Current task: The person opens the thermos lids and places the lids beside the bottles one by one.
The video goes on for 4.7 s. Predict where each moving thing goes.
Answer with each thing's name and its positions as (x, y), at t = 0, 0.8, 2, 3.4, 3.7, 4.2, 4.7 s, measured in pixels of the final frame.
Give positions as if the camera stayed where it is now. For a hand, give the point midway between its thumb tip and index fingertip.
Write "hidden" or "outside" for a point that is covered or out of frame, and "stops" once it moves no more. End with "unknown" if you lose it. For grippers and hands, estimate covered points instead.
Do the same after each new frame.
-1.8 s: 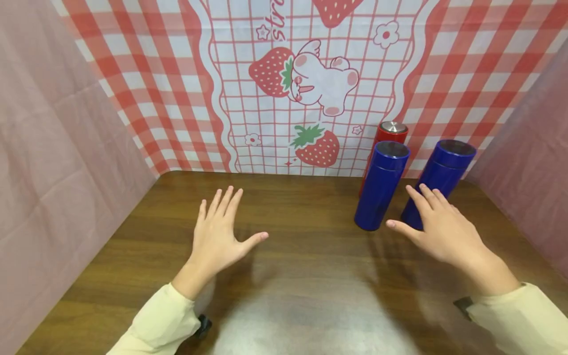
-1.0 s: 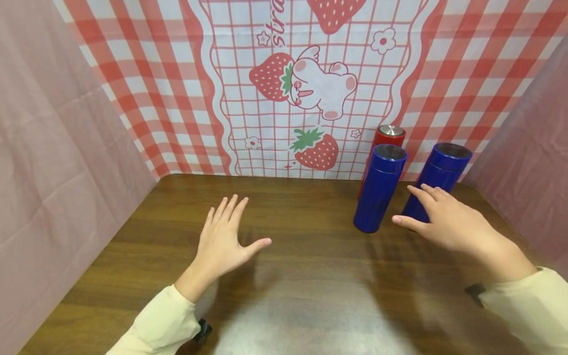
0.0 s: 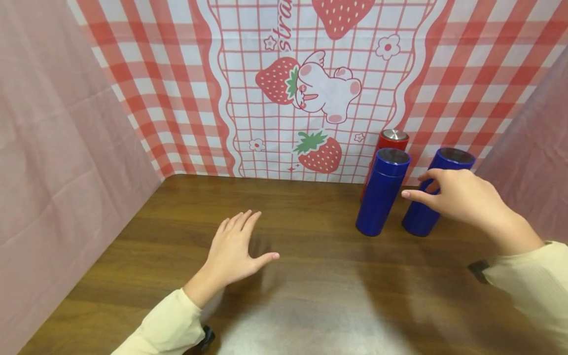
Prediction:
blue thermos bottle: (379, 202) (379, 202) (378, 201) (335, 230) (325, 234) (321, 236) (313, 237)
blue thermos lid with dark top: (392, 163) (392, 163) (390, 162) (344, 185) (335, 188) (327, 189) (317, 191)
left hand: (275, 232) (282, 239) (299, 230) (316, 214) (323, 216) (329, 227) (326, 228)
right hand: (413, 189) (409, 167) (389, 163) (344, 182) (334, 185) (327, 188) (316, 189)

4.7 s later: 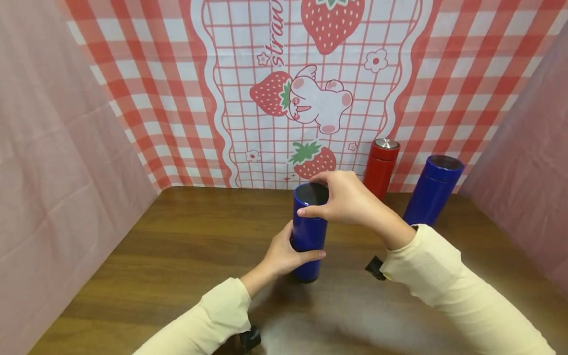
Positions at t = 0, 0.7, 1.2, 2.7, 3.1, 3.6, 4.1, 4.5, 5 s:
left hand: (321, 236) (314, 234) (313, 234) (314, 222) stops

